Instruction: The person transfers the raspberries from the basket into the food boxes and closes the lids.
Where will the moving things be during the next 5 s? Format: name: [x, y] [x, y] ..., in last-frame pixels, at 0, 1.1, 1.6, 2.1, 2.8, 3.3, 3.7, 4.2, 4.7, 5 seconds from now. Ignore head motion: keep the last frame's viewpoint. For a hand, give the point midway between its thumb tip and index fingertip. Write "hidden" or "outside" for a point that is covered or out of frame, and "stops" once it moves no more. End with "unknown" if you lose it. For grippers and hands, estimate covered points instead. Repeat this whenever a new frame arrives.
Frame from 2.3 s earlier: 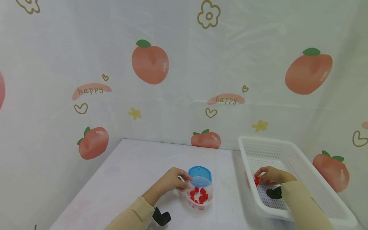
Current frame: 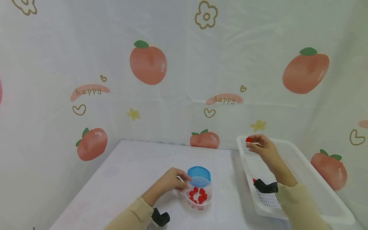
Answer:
red raspberry: [248, 140] [209, 170] [203, 184] hidden hidden hidden hidden hidden hidden hidden
right hand: [247, 142] [206, 171] [200, 186] [199, 189] [200, 188] [215, 172] [235, 154] [251, 149] [253, 165] [254, 175]

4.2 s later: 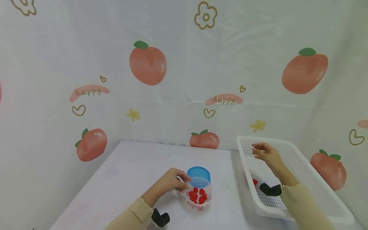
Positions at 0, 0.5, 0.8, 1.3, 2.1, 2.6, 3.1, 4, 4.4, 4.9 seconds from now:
red raspberry: [255, 182] [255, 182] [255, 182] [255, 182] [256, 176] [258, 160] [260, 146] [228, 150] [216, 166] [207, 181]
right hand: [251, 149] [253, 165] [254, 175] [256, 184] [258, 180] [258, 162] [259, 147] [227, 153] [214, 168] [205, 182]

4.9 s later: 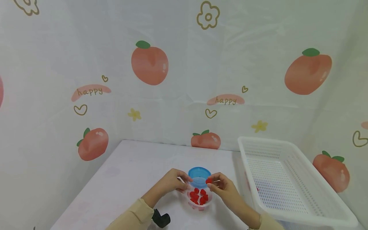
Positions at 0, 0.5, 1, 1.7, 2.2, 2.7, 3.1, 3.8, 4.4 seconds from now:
right hand: [206, 183] [204, 187] [204, 189] [203, 189] [205, 183] [223, 160] [250, 139] [252, 150] [250, 169]

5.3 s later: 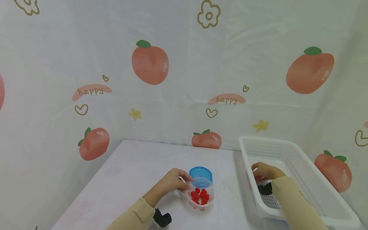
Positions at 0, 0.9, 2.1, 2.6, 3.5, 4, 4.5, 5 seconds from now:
red raspberry: hidden [256, 148] [232, 145] [212, 165] [204, 187] [204, 189] hidden hidden
right hand: [251, 177] [255, 148] [231, 146] [210, 166] [202, 189] stops

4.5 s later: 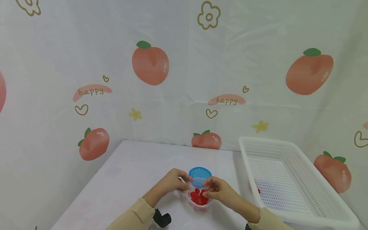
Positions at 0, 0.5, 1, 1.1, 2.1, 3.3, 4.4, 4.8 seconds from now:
red raspberry: hidden hidden hidden hidden hidden hidden [252, 142] [242, 144]
right hand: [201, 191] [202, 190] [230, 154] [245, 143] [253, 173] [255, 183] [250, 145] [240, 147]

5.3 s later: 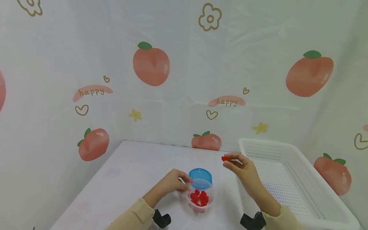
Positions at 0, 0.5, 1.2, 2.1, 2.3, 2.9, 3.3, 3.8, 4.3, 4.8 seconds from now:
red raspberry: [225, 158] [212, 177] [208, 187] hidden hidden hidden hidden hidden hidden hidden
right hand: [223, 161] [210, 178] [205, 189] [206, 191] [206, 191] [220, 177] [248, 150] [252, 155] [252, 177] [256, 187]

